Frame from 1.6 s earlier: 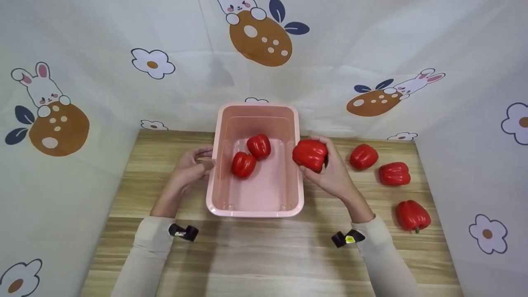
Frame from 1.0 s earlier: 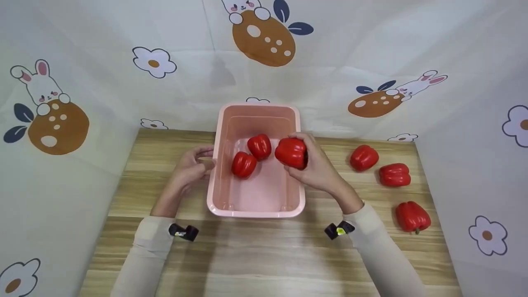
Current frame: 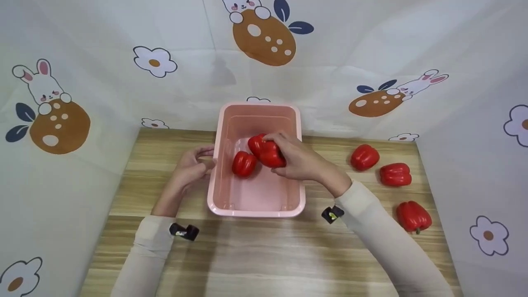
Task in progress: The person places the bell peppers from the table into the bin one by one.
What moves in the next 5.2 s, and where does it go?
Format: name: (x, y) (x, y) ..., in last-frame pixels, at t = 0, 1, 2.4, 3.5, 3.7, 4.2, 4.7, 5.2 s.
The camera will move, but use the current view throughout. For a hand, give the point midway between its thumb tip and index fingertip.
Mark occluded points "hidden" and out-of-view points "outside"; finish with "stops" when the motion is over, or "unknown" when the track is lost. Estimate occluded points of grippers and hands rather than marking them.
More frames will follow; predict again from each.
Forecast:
red bell pepper: (271, 153) (265, 190) stops
right hand: (264, 158) (276, 150) (337, 168) (376, 202) (379, 209) (386, 226) (401, 237) (413, 236)

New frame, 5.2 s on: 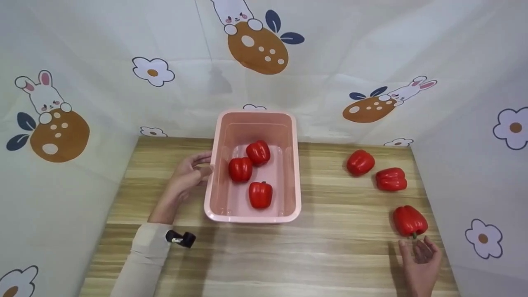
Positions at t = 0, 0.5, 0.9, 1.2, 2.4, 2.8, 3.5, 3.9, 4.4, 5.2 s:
red bell pepper: (410, 221) (410, 221) (410, 220) (410, 220) (404, 208) (394, 200) (373, 189) (364, 186) (352, 175) (333, 166)
right hand: (410, 240) (412, 230) (410, 222) (410, 217) (399, 206) (388, 198) (368, 187) (359, 184) (346, 173) (327, 165)

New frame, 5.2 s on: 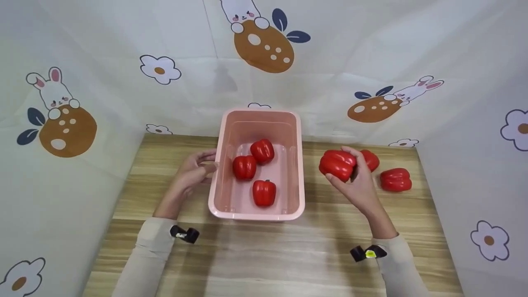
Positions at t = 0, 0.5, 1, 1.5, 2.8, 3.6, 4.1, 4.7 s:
red bell pepper: (337, 165) (328, 155) (318, 148) (305, 142) (281, 144) (273, 170) stops
right hand: (331, 164) (320, 155) (311, 148) (296, 143) (272, 150) (266, 140) (274, 142) (300, 150)

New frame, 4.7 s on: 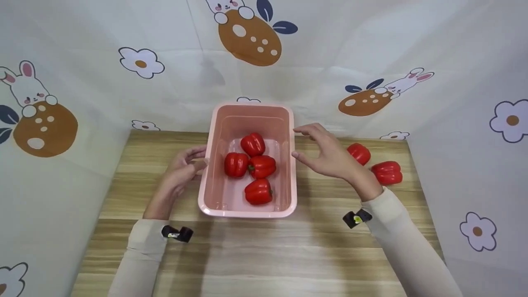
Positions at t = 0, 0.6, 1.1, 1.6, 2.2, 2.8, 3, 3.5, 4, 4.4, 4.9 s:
right hand: (290, 145) (310, 154) (337, 153) (358, 164) (370, 171) (386, 184) (390, 190) (394, 188) (389, 175) (385, 168) (381, 162)

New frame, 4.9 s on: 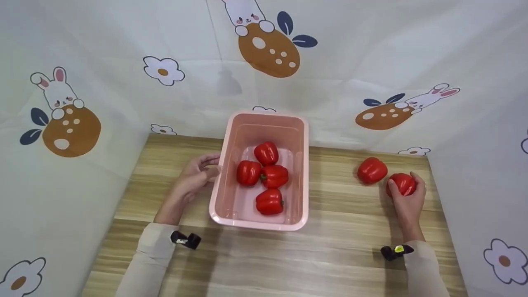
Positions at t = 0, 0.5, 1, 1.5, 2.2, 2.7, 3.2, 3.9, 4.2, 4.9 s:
red bell pepper: (402, 184) (402, 184) (407, 183) (409, 186) (407, 186) (404, 181) (397, 178) (386, 171) (383, 170) (354, 167)
right hand: (399, 178) (397, 179) (406, 178) (404, 183) (401, 182) (399, 176) (389, 173) (379, 165) (376, 163) (348, 163)

